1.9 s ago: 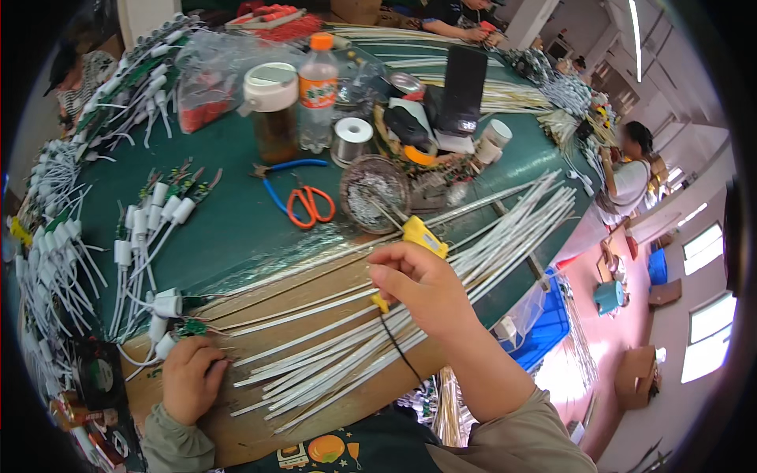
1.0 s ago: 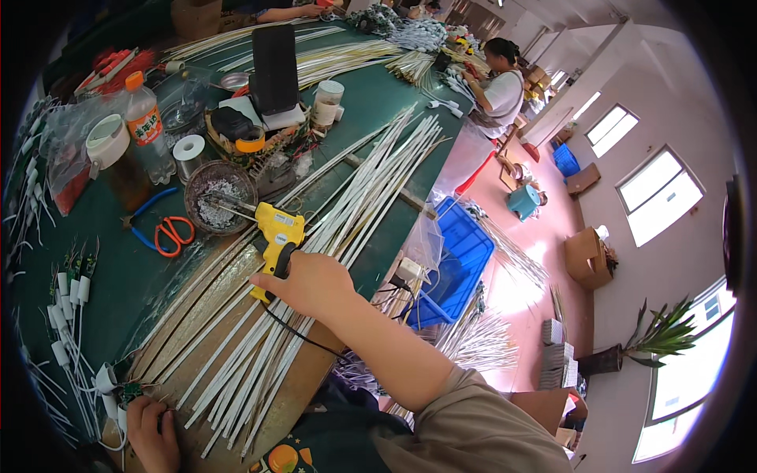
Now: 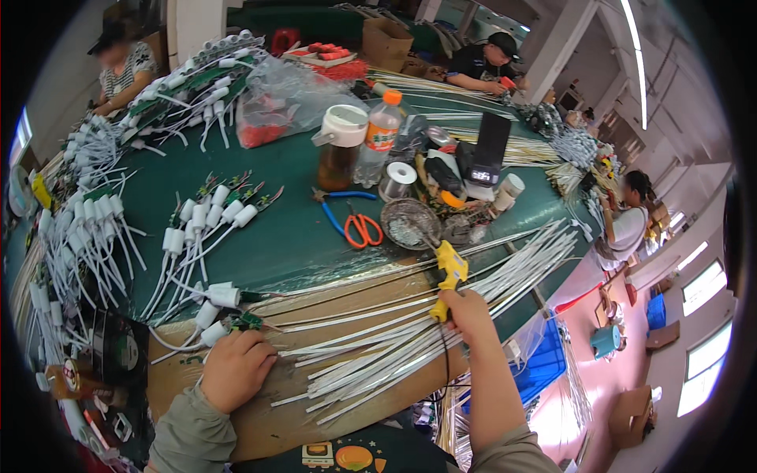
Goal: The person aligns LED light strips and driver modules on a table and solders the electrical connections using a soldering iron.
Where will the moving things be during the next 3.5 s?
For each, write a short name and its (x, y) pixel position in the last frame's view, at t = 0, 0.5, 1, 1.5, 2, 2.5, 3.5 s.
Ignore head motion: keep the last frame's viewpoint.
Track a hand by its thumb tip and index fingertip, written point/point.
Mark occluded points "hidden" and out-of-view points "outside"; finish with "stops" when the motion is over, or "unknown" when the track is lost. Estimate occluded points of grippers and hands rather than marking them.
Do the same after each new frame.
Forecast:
yellow soldering gun: (450, 263) (479, 253) (452, 298) (389, 358) (379, 355) (389, 381) (396, 395)
left hand: (273, 359)/(271, 352) (273, 360)/(272, 353) (275, 357)/(274, 349) (273, 354)/(270, 347) (286, 380)/(287, 369) (294, 378)/(295, 369) (278, 364)/(274, 359)
right hand: (443, 291)/(446, 305) (480, 290)/(480, 287) (450, 334)/(432, 302) (385, 406)/(373, 359) (365, 404)/(366, 399) (378, 429)/(378, 411) (391, 443)/(377, 407)

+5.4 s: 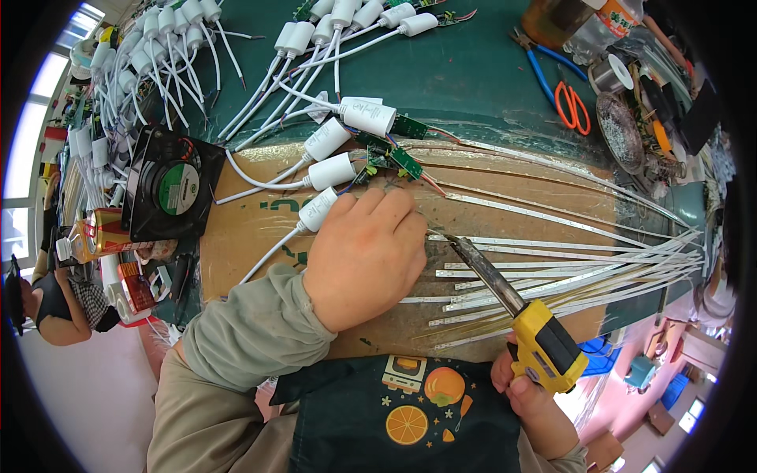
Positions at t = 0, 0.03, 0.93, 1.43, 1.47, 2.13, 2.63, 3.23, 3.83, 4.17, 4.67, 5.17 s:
yellow soldering gun: (543, 338) (543, 338) (533, 339) (532, 338) (532, 338) (533, 336) (531, 337) (532, 337) (526, 338) (535, 341) (546, 338) (538, 337)
right hand: (511, 389)/(505, 332) (510, 389)/(504, 333) (492, 385)/(499, 333) (493, 383)/(499, 332) (492, 383)/(499, 332) (493, 383)/(501, 330) (492, 382)/(501, 331) (493, 381)/(499, 330) (488, 386)/(494, 344) (498, 390)/(498, 339) (516, 382)/(510, 344) (498, 383)/(507, 334)

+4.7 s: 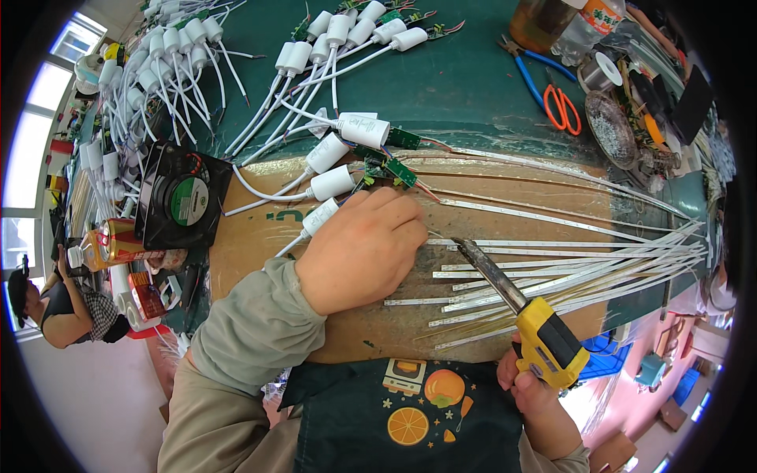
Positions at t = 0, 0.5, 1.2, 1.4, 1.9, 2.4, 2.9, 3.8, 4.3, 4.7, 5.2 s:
yellow soldering gun: (545, 335) (538, 336) (537, 335) (537, 335) (538, 336) (532, 334) (553, 327) (594, 316) (587, 321) stops
right hand: (517, 379)/(511, 343) (500, 382)/(508, 334) (501, 380)/(506, 331) (499, 380)/(506, 332) (499, 382)/(505, 332) (496, 381)/(499, 339) (521, 376)/(518, 322) (563, 356)/(560, 294) (552, 359)/(555, 296) stops

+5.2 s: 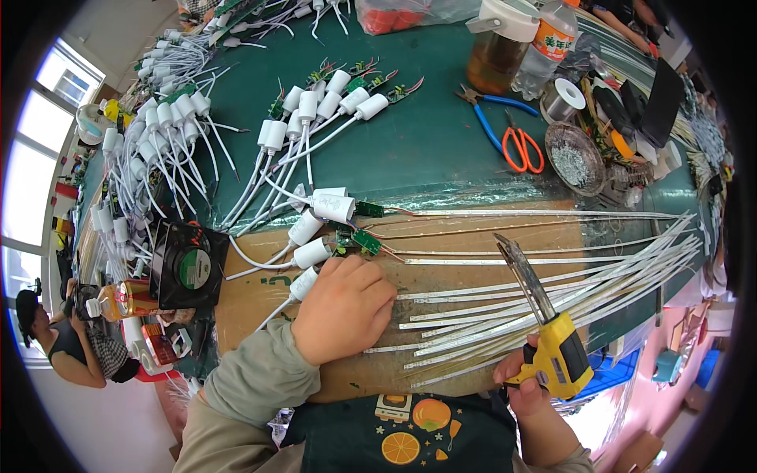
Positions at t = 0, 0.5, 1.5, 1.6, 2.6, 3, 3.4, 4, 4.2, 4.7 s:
yellow soldering gun: (559, 349) (570, 349) (565, 343) (565, 344) (573, 346) (572, 346) (572, 344) (572, 344) (569, 344) (526, 381)
white driver module with green board: (304, 283) (310, 272) (324, 245) stops
white driver module with green board: (373, 105) (373, 105) (371, 105) (373, 107) (338, 298) hidden hidden hidden hidden hidden
left hand: (384, 303)/(388, 299) (359, 313)/(368, 287) (360, 125)/(361, 105) (361, 122)/(361, 107) (359, 327)/(385, 298) (384, 311)/(403, 290) (383, 302)/(395, 291) (385, 300)/(394, 293) (391, 301)/(398, 293) (397, 305)/(401, 297)
right hand: (528, 386)/(531, 331) (536, 388)/(536, 331) (531, 379)/(534, 326) (532, 379)/(535, 327) (542, 385)/(540, 328) (540, 385)/(540, 328) (540, 384)/(540, 327) (537, 384)/(537, 327) (536, 385)/(537, 327) (495, 416)/(496, 402)

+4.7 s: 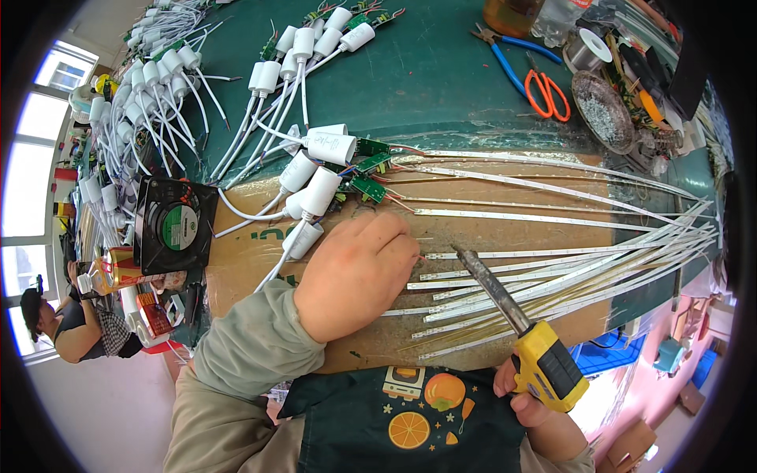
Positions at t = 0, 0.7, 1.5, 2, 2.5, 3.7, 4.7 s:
right hand: (509, 397)/(511, 381) (500, 389)/(501, 385) (516, 394)/(514, 356) (506, 391)/(508, 370) (505, 383)/(505, 380) stops

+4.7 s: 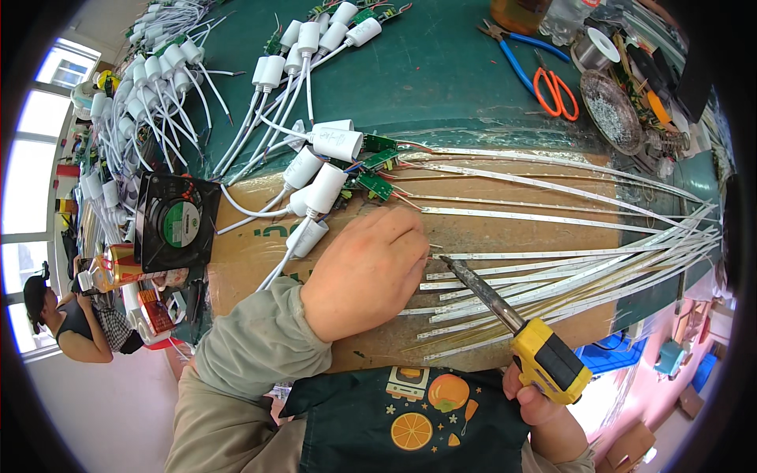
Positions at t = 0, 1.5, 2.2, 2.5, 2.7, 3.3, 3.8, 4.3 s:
yellow soldering gun: (545, 355) (552, 351) (552, 351) (550, 351) (548, 353) (547, 350) (599, 314) (590, 307)
right hand: (512, 389)/(511, 379) (513, 391)/(520, 346) (514, 390)/(520, 346) (513, 391)/(523, 345) (510, 398)/(518, 348) (509, 398)/(514, 347) (569, 360)/(563, 300) (562, 353)/(554, 296)

